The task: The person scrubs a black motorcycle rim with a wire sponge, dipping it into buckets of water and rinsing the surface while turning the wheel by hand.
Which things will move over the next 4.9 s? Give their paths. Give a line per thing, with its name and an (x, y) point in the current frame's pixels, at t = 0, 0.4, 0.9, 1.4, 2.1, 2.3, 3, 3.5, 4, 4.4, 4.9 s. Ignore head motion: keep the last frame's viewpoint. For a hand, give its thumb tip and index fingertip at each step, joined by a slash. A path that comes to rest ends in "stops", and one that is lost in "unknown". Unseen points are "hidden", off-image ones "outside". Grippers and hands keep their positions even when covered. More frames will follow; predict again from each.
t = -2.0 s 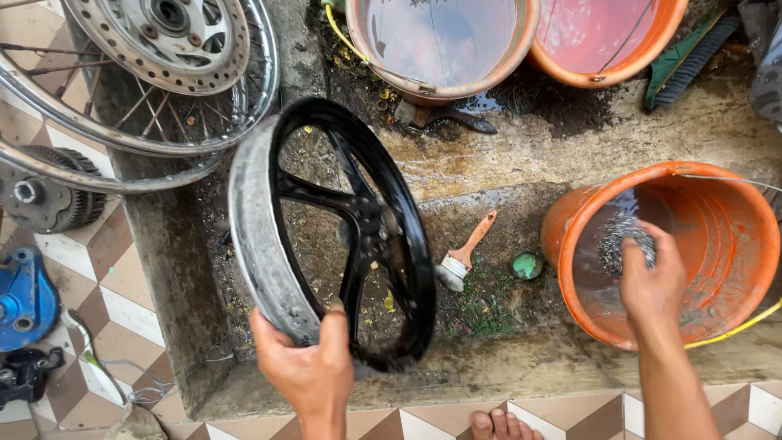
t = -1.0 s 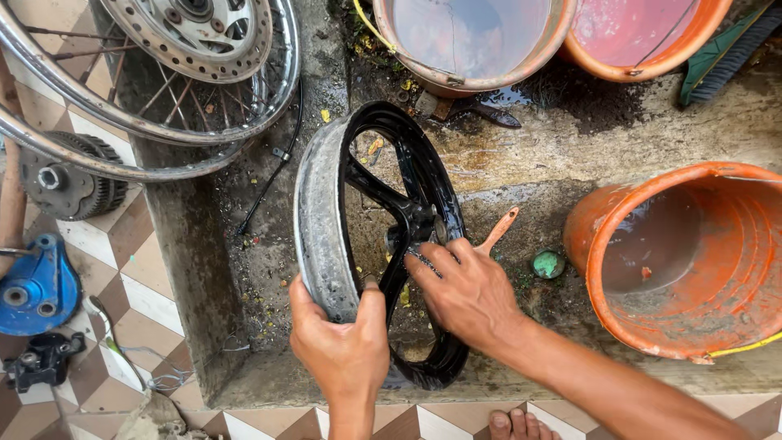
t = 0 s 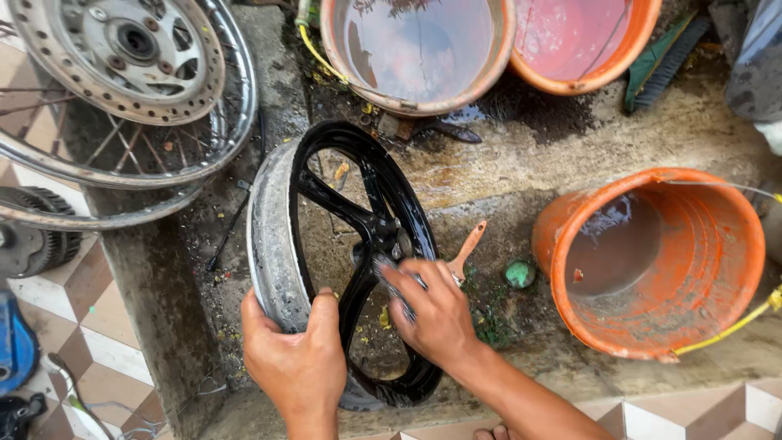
black motorcycle rim: (346, 263) (344, 263) (339, 246) (348, 255) (336, 218) (329, 250) (345, 255) (339, 246) (337, 246) (328, 248) (328, 252)
steel wire sponge: (398, 284) (390, 275) (404, 269) (423, 277) (618, 221) (598, 239) (393, 223) (371, 218) (401, 239) (380, 272) (391, 259)
left hand: (318, 287)/(287, 282) (316, 284)/(282, 273) (318, 270)/(278, 257) (325, 270)/(281, 257) (376, 314)/(297, 308) (339, 324)/(279, 312) (347, 291)/(284, 264) (335, 277)/(273, 253) (326, 272)/(270, 244) (312, 269)/(261, 247) (308, 280)/(261, 254)
right hand: (411, 288)/(402, 263) (397, 284)/(393, 261) (404, 279)/(393, 252) (412, 276)/(399, 246) (607, 228)/(623, 209) (595, 237)/(605, 218) (392, 248)/(386, 221) (394, 253)/(382, 220) (409, 259)/(383, 228) (381, 269)/(363, 234) (381, 298)/(362, 276)

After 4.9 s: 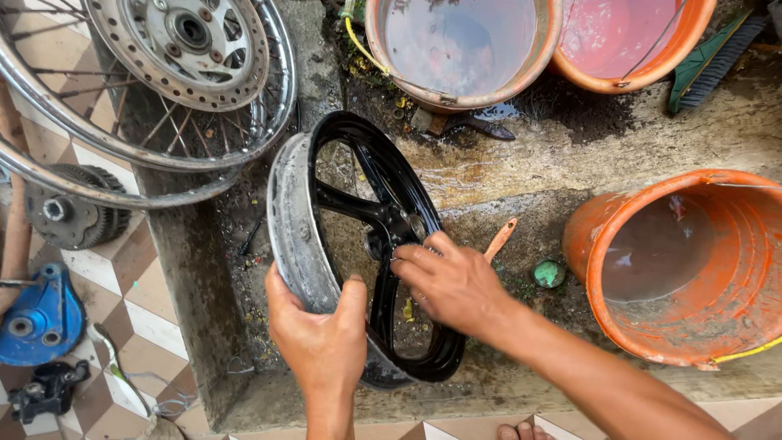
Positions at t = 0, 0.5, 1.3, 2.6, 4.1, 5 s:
black motorcycle rim: (367, 248) (367, 247) (366, 246) (361, 234) (355, 243) (370, 232)
steel wire sponge: (422, 259) (416, 296) (521, 236) (431, 292) (419, 297) (416, 232)
left hand: (347, 274)/(303, 247) (351, 276)/(304, 248) (343, 279)/(298, 248) (335, 257)/(295, 223) (322, 254)/(284, 223) (345, 247)/(299, 217)
right hand: (410, 297)/(393, 274) (425, 300)/(402, 281) (522, 241)/(515, 213) (426, 298)/(414, 279) (423, 297)/(421, 267) (404, 248)/(401, 225)

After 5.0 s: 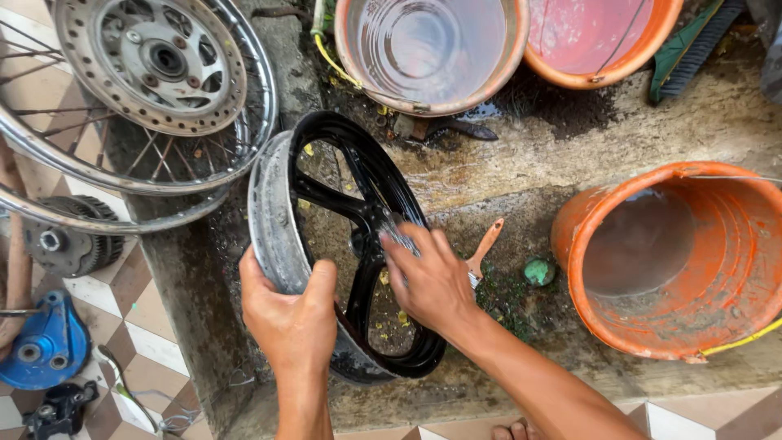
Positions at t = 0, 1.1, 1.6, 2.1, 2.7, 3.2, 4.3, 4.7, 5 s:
black motorcycle rim: (347, 246) (348, 251) (348, 246) (345, 247) (351, 241) (357, 254) (331, 253) (338, 251) (338, 258)
steel wire sponge: (400, 241) (428, 222) (404, 226) (408, 223) (419, 252) (426, 248) (409, 337) (321, 349) (325, 182)
left hand: (321, 262)/(277, 234) (336, 273)/(291, 239) (336, 276)/(291, 241) (337, 275)/(292, 240) (346, 272)/(298, 234) (336, 281)/(294, 240) (282, 268)/(261, 249) (261, 268)/(262, 248) (251, 268)/(257, 252)
right hand: (388, 257)/(384, 235) (434, 246)/(404, 232) (423, 252)/(396, 243) (427, 247)/(393, 238) (424, 280)/(404, 258) (446, 261)/(427, 230) (401, 358)/(386, 342) (337, 364)/(329, 322) (339, 204)/(337, 160)

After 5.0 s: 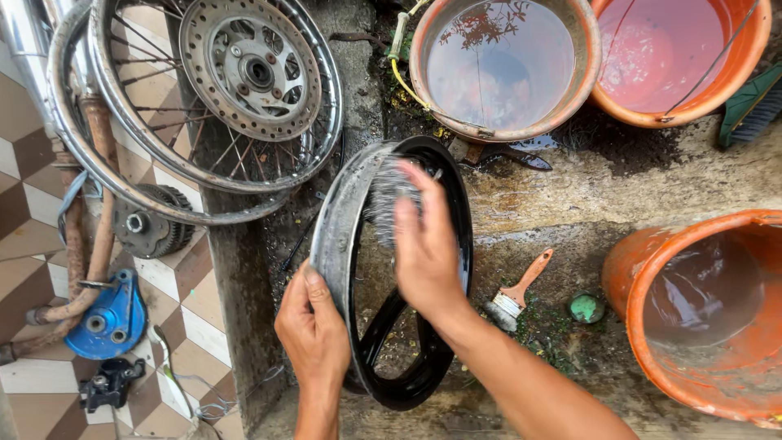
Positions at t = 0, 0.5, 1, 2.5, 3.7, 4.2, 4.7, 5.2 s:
steel wire sponge: (392, 199) (678, 297) (366, 249) (571, 271) (462, 240) (683, 282) (456, 214) (456, 282)
left hand: (312, 273)/(315, 258) (317, 259)/(318, 244) (310, 281)/(312, 271) (326, 255)/(326, 247) (320, 256)/(322, 251) (301, 248)/(312, 255) (304, 254)/(316, 268) (295, 254)/(311, 258)
right hand: (403, 221)/(405, 179) (692, 283)/(712, 273) (367, 267)/(349, 264) (564, 285)/(581, 250) (467, 249)/(458, 230) (689, 271)/(706, 260) (460, 242)/(457, 215) (453, 291)/(453, 271)

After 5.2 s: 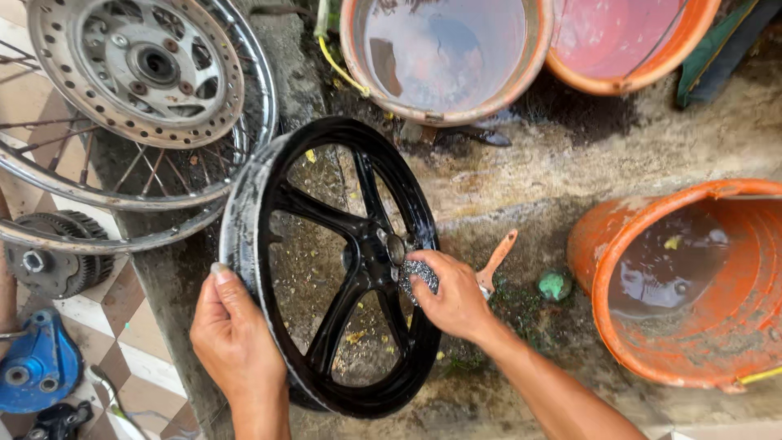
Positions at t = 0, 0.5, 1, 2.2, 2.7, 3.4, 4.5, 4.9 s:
black motorcycle rim: (331, 268) (331, 273) (326, 259) (349, 277) (349, 275) (342, 265) (428, 331) (423, 324)
steel wire sponge: (418, 277) (420, 306) (395, 283) (570, 267) (568, 291) (420, 165) (643, 321) (616, 234)
left hand: (224, 274)/(248, 273) (207, 278)/(241, 274) (201, 275)/(236, 285) (251, 273)/(261, 270) (303, 270)/(268, 250) (302, 285)/(255, 259) (453, 365)/(360, 301) (384, 345)/(335, 280)
right hand: (415, 288)/(414, 265) (411, 319)/(408, 294) (411, 313)/(406, 284) (562, 288)/(565, 255) (568, 316)/(568, 289) (428, 188)/(414, 167) (641, 325)/(669, 294) (614, 238)/(641, 219)

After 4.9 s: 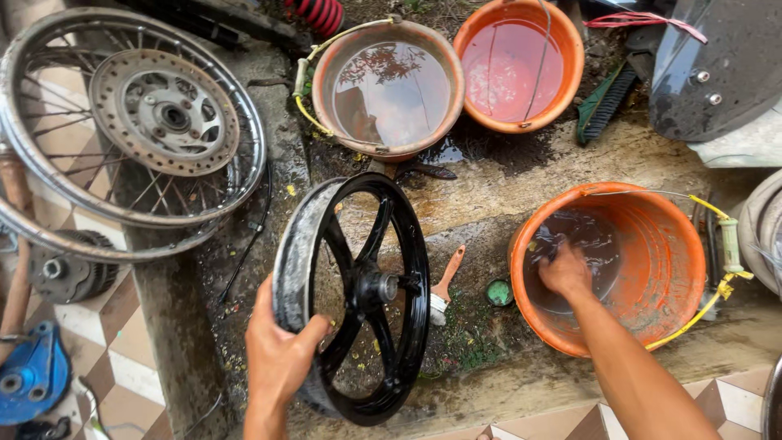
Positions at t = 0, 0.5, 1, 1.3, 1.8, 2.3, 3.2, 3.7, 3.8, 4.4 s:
black motorcycle rim: (352, 298) (352, 280) (338, 274) (340, 275) (342, 268) (354, 298) (338, 272) (335, 278) (329, 274) (332, 272)
steel wire sponge: (546, 251) (357, 277) (336, 362) (333, 352) (318, 340) (317, 210) (335, 271) (364, 247) (350, 290) (347, 271)
left hand: (319, 312)/(284, 265) (297, 279)/(280, 257) (263, 265)/(258, 258) (263, 263)/(261, 256) (248, 273)/(254, 264) (271, 308)/(274, 293) (301, 270)/(272, 261) (282, 272)/(262, 264) (279, 269)/(258, 263) (284, 261)/(262, 259)
right hand: (544, 253)/(565, 236) (356, 292)/(363, 257) (327, 367)/(319, 345) (325, 354)/(319, 335) (324, 353)/(319, 331) (318, 216)/(316, 197) (351, 287)/(333, 267) (371, 255)/(355, 249) (365, 282)/(351, 272) (359, 285)/(349, 253)

